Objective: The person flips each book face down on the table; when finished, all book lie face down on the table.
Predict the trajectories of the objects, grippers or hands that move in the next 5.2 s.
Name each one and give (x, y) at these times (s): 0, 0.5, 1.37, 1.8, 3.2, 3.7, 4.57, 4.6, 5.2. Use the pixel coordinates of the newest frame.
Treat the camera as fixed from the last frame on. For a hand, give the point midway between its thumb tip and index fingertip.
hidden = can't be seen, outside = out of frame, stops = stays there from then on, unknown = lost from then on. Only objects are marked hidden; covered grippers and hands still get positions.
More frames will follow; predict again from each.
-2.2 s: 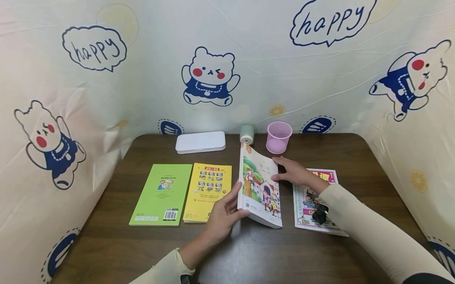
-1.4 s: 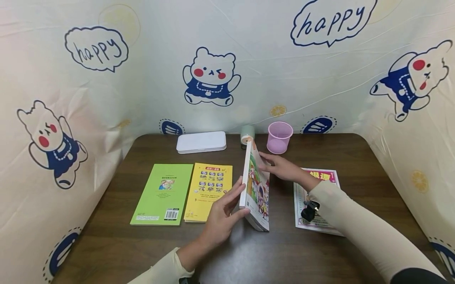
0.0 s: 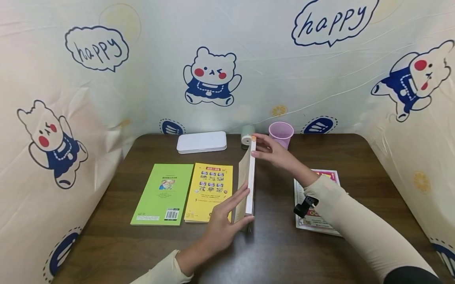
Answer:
thick white book with colorful illustrated cover: (247, 181) (253, 182) (259, 186) (260, 189) (269, 195) (265, 196) (260, 195) stops
left hand: (246, 204) (253, 202) (261, 204) (265, 204) (258, 223) (254, 222) unknown
right hand: (246, 145) (252, 146) (262, 153) (266, 155) (279, 168) (277, 170) (272, 172) stops

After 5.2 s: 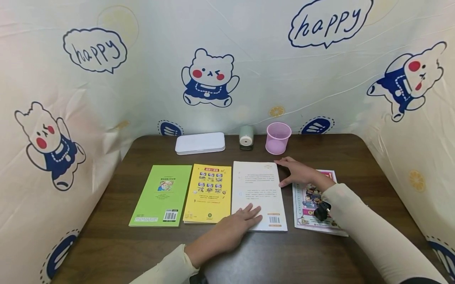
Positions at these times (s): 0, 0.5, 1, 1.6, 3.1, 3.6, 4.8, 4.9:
left hand: (248, 222) (248, 222) (248, 221) (248, 221) (268, 219) (294, 218) (297, 217) (298, 216)
right hand: (270, 173) (271, 173) (281, 171) (298, 173) (317, 178) stops

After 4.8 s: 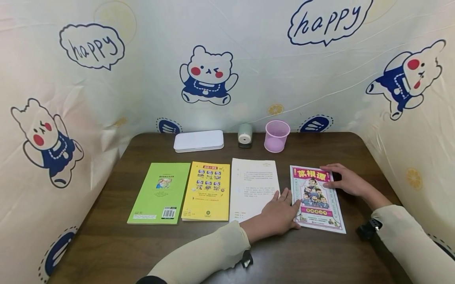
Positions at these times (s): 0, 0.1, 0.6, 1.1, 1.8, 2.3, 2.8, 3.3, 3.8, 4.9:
thin pale blue book with magenta title: (316, 198) (316, 198) (318, 197) (318, 195) (315, 193) (309, 190) (307, 188) (300, 186) (293, 184) (296, 185)
left hand: (296, 215) (296, 214) (300, 207) (302, 199) (303, 198) (303, 196) (302, 194) (300, 194) (301, 196) (301, 200)
right hand: (315, 176) (315, 177) (315, 177) (314, 176) (311, 174) (304, 171) (299, 169) (294, 163) (293, 150) (294, 150)

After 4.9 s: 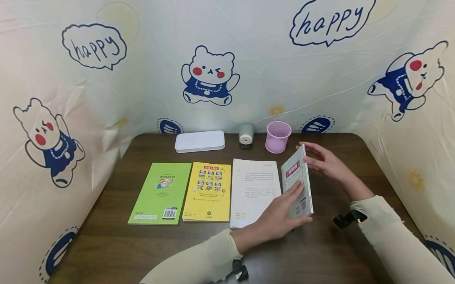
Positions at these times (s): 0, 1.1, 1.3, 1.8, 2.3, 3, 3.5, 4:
thin pale blue book with magenta title: (297, 185) (307, 194) stops
left hand: (303, 201) (295, 224) stops
right hand: (295, 151) (308, 160) (308, 165) (311, 167) (311, 171) (310, 174) (310, 174) (310, 169)

